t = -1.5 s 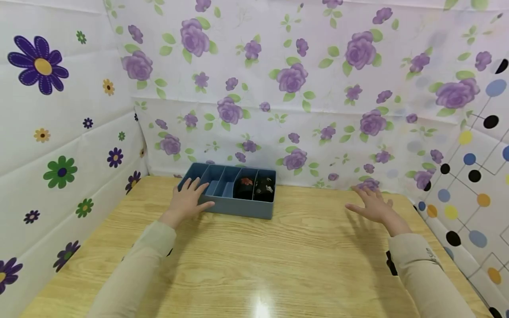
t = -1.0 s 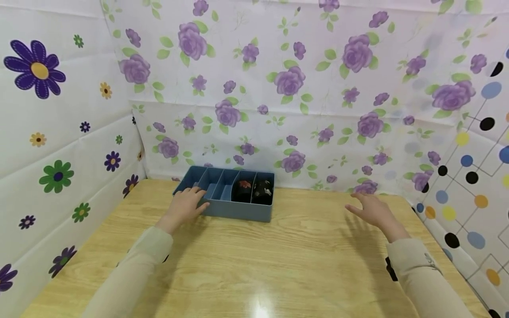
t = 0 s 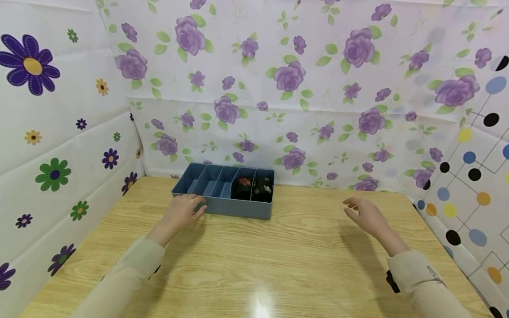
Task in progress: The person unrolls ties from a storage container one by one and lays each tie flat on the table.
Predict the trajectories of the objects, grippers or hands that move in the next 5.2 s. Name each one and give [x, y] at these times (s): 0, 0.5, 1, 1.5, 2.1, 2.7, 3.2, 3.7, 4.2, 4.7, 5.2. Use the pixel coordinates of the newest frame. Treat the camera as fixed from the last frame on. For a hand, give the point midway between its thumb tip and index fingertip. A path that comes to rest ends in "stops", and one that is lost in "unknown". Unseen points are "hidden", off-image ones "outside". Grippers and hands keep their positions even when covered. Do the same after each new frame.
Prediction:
left hand: [204, 203] [202, 204] [198, 204] [199, 202] [202, 192] [212, 187] stops
right hand: [338, 205] [327, 204] [314, 206] [303, 206] [281, 205] [269, 209] [258, 208] [253, 203] [249, 194] [243, 188] [237, 187]

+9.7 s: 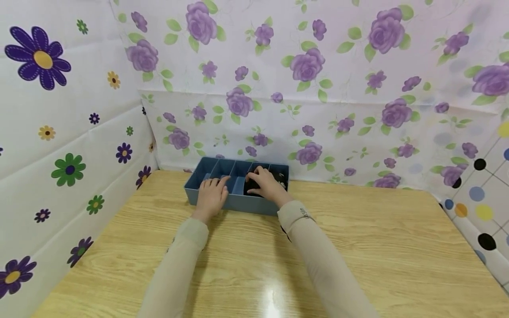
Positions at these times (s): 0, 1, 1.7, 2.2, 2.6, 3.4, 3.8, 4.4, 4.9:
black tie with red flowers: [251, 185] [253, 185] [253, 183] [252, 183] [252, 183] [257, 184] [258, 186] [263, 197] [272, 200]
right hand: [244, 186] [245, 182] [246, 178] [245, 177] [244, 177] [249, 177] [251, 180] [255, 191] [264, 197]

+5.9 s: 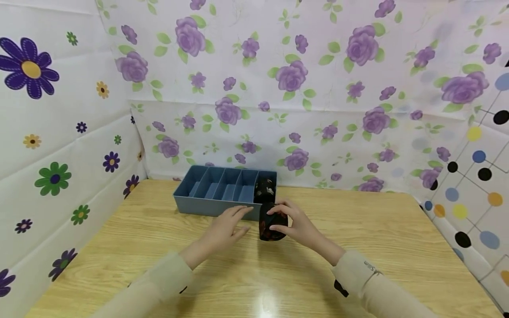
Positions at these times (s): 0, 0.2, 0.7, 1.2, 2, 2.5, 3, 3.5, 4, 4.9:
black tie with red flowers: [273, 222] [272, 228] [273, 242] [274, 250] stops
left hand: [249, 216] [257, 219] [264, 231] [269, 237] [269, 238] [266, 244] [258, 248] [255, 250] [254, 253] [262, 261]
right hand: [265, 219] [265, 225] [265, 240] [267, 247] [271, 247] [270, 247] [267, 246] [268, 247] [270, 248] [272, 249]

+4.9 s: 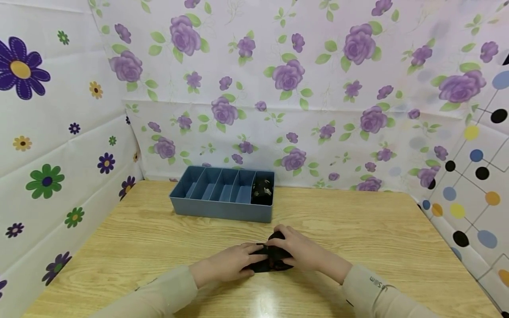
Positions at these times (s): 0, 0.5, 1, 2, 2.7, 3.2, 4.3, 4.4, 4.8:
left hand: [260, 262] [258, 260] [253, 258] [248, 258] stops
right hand: [269, 250] [271, 249] [271, 247] [273, 248] [279, 249] [282, 250] [291, 251] [292, 250] [298, 251]

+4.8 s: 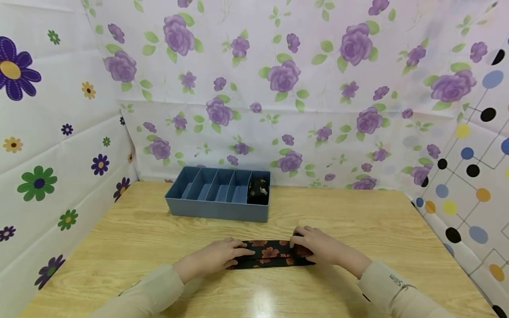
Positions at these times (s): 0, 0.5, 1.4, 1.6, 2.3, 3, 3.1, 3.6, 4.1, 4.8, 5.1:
black tie with red flowers: [272, 254] [274, 253] [262, 254] [259, 254] [258, 253] [263, 254] [264, 255] [268, 254] [269, 254] [269, 253] [264, 252]
left hand: [245, 255] [245, 255] [234, 255] [231, 255] [233, 254] [245, 254] [247, 255] [256, 261] [257, 262] [252, 259] [247, 258]
right hand: [294, 250] [297, 247] [285, 248] [284, 248] [279, 249] [280, 249] [280, 249] [280, 250] [284, 249] stops

